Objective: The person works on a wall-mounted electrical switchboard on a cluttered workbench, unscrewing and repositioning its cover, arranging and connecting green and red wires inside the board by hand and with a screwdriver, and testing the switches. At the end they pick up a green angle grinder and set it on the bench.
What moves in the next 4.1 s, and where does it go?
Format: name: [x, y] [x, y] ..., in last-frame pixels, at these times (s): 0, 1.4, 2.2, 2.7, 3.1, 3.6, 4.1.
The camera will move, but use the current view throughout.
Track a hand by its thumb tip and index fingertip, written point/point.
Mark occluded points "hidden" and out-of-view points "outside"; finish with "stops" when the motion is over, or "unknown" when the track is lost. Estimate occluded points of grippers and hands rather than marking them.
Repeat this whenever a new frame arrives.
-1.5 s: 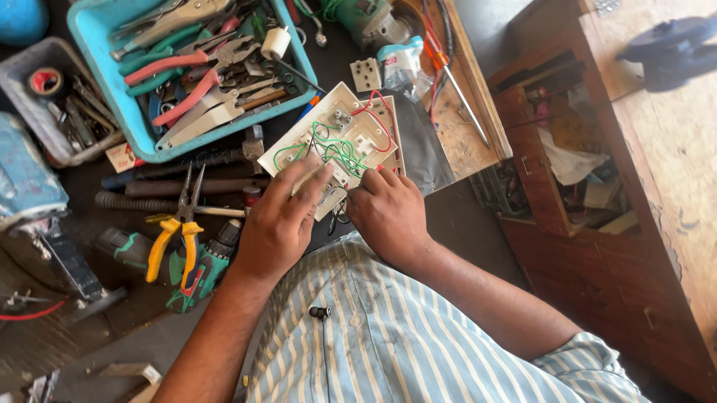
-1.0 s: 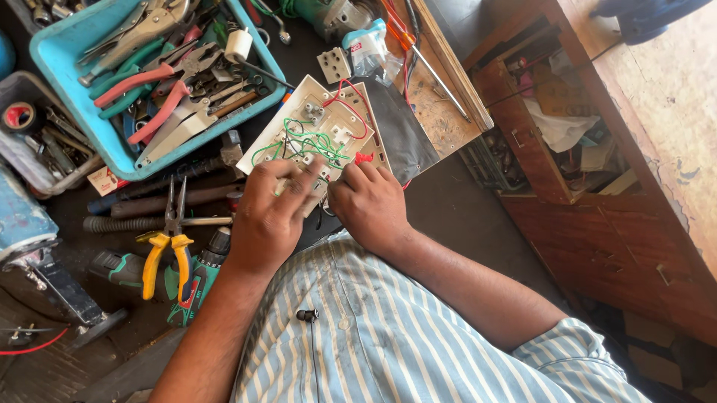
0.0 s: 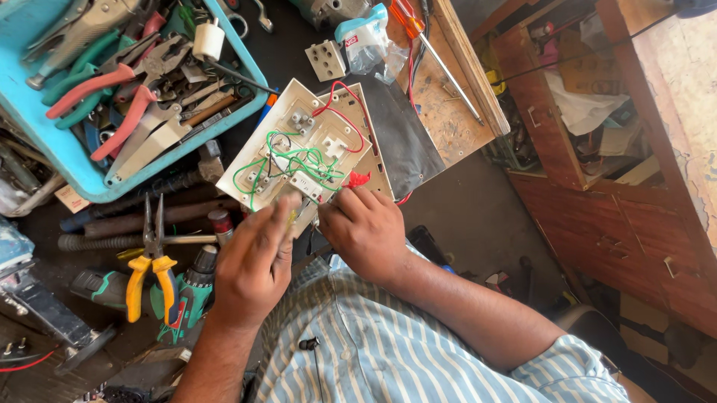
yellow tester screwdriver: [292, 217] [291, 215] [288, 213] [274, 215] [272, 216] [264, 248] [218, 264]
green wire: [314, 163] [315, 162] [313, 163] [311, 163] [309, 164] [311, 176] [350, 173]
left hand: [288, 233]/[282, 203] [291, 221]/[285, 198] [285, 228]/[279, 201] [276, 223]/[258, 194] [283, 219]/[262, 196] [286, 239]/[270, 238] [222, 266]/[232, 254]
right hand: [321, 224]/[323, 213] [321, 219]/[320, 203] [322, 218]/[327, 210] [318, 215]/[318, 203] [318, 219]/[317, 205] [337, 202]/[337, 195] [373, 172]/[375, 167]

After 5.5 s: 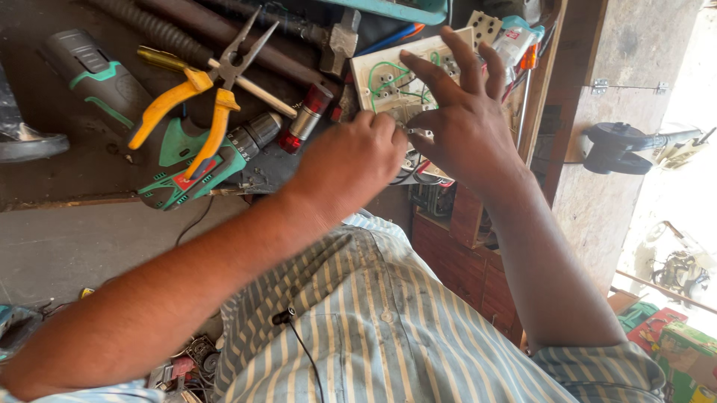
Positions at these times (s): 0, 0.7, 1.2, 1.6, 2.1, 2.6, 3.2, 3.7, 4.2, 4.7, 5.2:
yellow tester screwdriver: hidden [399, 137] [418, 131] [409, 127] [422, 127] [419, 123] [416, 124] [420, 123] [422, 128] [405, 134] [384, 144]
cream switchboard cover with wiring: [409, 90] [414, 90] [414, 90] [420, 80] [409, 87] stops
green wire: hidden [453, 109] [460, 106] hidden hidden hidden hidden [439, 109] [439, 109] [439, 109] [438, 100]
left hand: [378, 139]/[385, 127] [383, 142]/[393, 130] [401, 143]/[412, 125] [388, 144]/[407, 123] [397, 153]/[414, 125] [390, 145]/[408, 122] [393, 150]/[402, 129] [399, 149]/[407, 127] [403, 148]/[413, 124] [403, 149]/[412, 119] [400, 147]/[390, 138]
right hand: [407, 141]/[409, 133] [478, 120]/[482, 100] [480, 138]/[486, 115] [467, 135]/[479, 128] [442, 135]/[437, 122] [436, 129]/[444, 130] [427, 143]/[432, 133] [485, 116]/[493, 104] [546, 136]/[549, 125] [520, 142]/[529, 126] [473, 153]/[470, 142]

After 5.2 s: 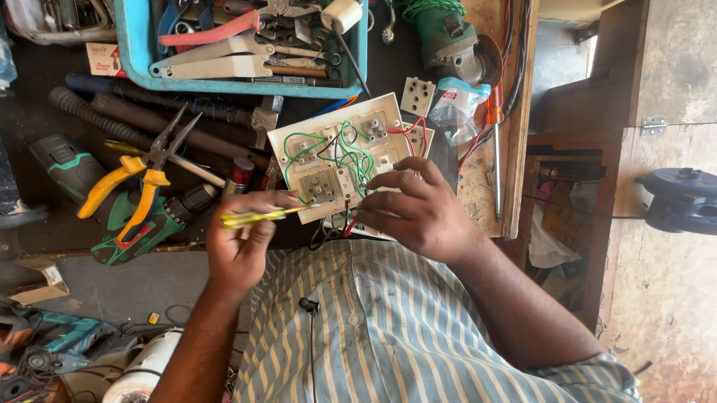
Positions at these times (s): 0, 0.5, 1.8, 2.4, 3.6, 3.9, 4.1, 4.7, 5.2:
yellow tester screwdriver: [255, 217] [282, 203] [259, 201] [258, 200] [317, 210] [325, 205] [329, 208] hidden hidden
green wire: [360, 166] [352, 157] [348, 150] [351, 152] stops
left hand: [270, 220]/[269, 210] [306, 210]/[294, 194] [277, 196]/[270, 191] [278, 198]/[269, 196] [327, 217]/[323, 190] [334, 213]/[334, 175] [334, 217]/[357, 201] [350, 217]/[349, 197] [341, 211]/[370, 199]
right hand: [368, 223]/[355, 212] [361, 203]/[349, 190] [350, 199]/[348, 189] [342, 205]/[342, 200] [349, 214]/[347, 204] [350, 214]/[352, 207] [349, 213]/[356, 201] [352, 216]/[359, 211] [351, 218]/[359, 212]

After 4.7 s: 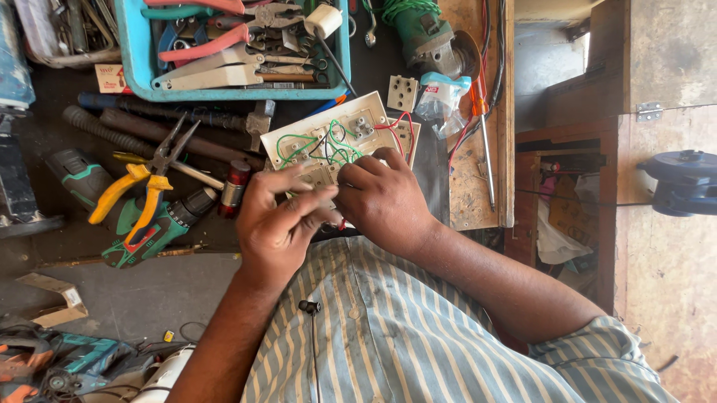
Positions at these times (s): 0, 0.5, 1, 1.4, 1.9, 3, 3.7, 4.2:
yellow tester screwdriver: hidden hidden hidden hidden hidden [319, 204] [269, 243] hidden
green wire: [343, 150] [345, 150] [335, 131] hidden hidden [345, 156] [354, 169] [354, 169]
black wire: [323, 228] [323, 228] [323, 228] [323, 228] [323, 228] [323, 228] [323, 228] [340, 213]
left hand: [337, 203]/[332, 182] [328, 198]/[353, 183] [333, 224]/[352, 198] [332, 222]/[343, 201] [342, 207]/[363, 186] [320, 200]/[321, 211] [308, 246]/[299, 226] [324, 202]/[309, 185]
right hand: [343, 207]/[349, 201] [343, 209]/[349, 203] [336, 210]/[338, 189] [334, 205]/[334, 183] [333, 204]/[338, 181] [335, 200]/[343, 189] [380, 212]/[386, 203] [347, 215]/[359, 207]

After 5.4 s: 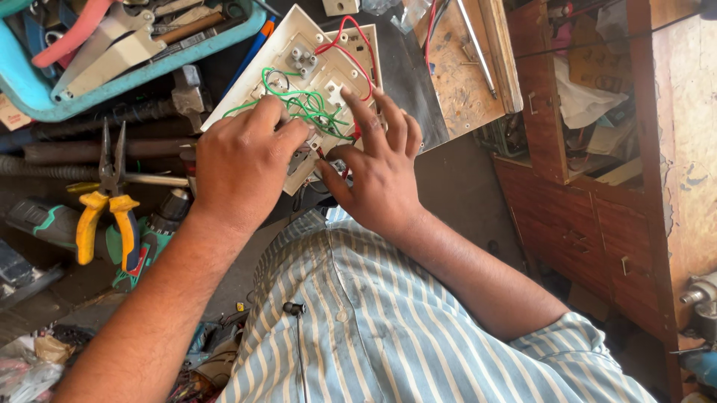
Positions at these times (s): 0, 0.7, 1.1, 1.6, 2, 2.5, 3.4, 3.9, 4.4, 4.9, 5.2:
yellow tester screwdriver: hidden hidden [241, 155] hidden hidden hidden [343, 224] [327, 216] [341, 224] stops
black wire: [325, 168] [315, 174] [315, 174] [325, 173] [326, 165] [332, 168] [363, 203] [363, 196] [363, 208] [364, 212] [367, 215]
left hand: [292, 138]/[301, 126] [298, 154]/[300, 126] [245, 164]/[226, 115] [298, 164]/[313, 139] [314, 170]/[324, 141] [327, 156]/[329, 112] [364, 219]/[354, 197] [347, 209]/[347, 195] [356, 218]/[351, 210] [349, 220]/[349, 211] [355, 223]/[355, 214]
right hand: [325, 167]/[337, 159] [355, 197]/[356, 184] [417, 163]/[399, 146] [315, 190]/[334, 172] [323, 177]/[340, 175] [330, 181]/[341, 170] [374, 204]/[373, 197] [389, 197]/[395, 193] [379, 210]/[377, 199] [379, 216]/[378, 195] [384, 217]/[384, 211]

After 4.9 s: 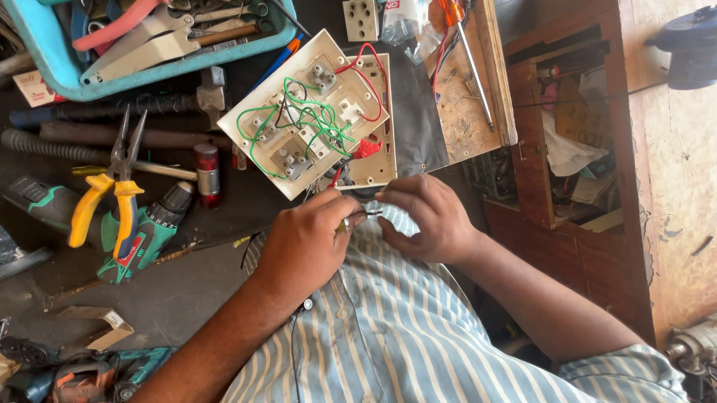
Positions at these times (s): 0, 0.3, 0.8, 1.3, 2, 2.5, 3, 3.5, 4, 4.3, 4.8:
yellow tester screwdriver: [343, 226] [346, 226] [331, 228] [333, 225] [306, 195] [301, 189] [298, 157] [315, 155] [338, 152] [335, 156] [332, 156]
black wire: [370, 214] [372, 218] [360, 216] [362, 210] [352, 187] [351, 177] [357, 180] stops
left hand: [353, 223]/[354, 213] [359, 226]/[360, 217] [349, 224]/[347, 214] [344, 221]/[347, 209] [336, 182]/[326, 180] [332, 173]/[323, 167] [309, 162]/[295, 141] [315, 158]/[322, 140] [339, 165]/[360, 129] [334, 163]/[345, 126] [338, 160]/[344, 121]
right hand: [383, 220]/[385, 197] [387, 224]/[388, 216] [378, 224]/[385, 198] [375, 221]/[373, 207] [341, 196]/[341, 177] [350, 187]/[349, 181] stops

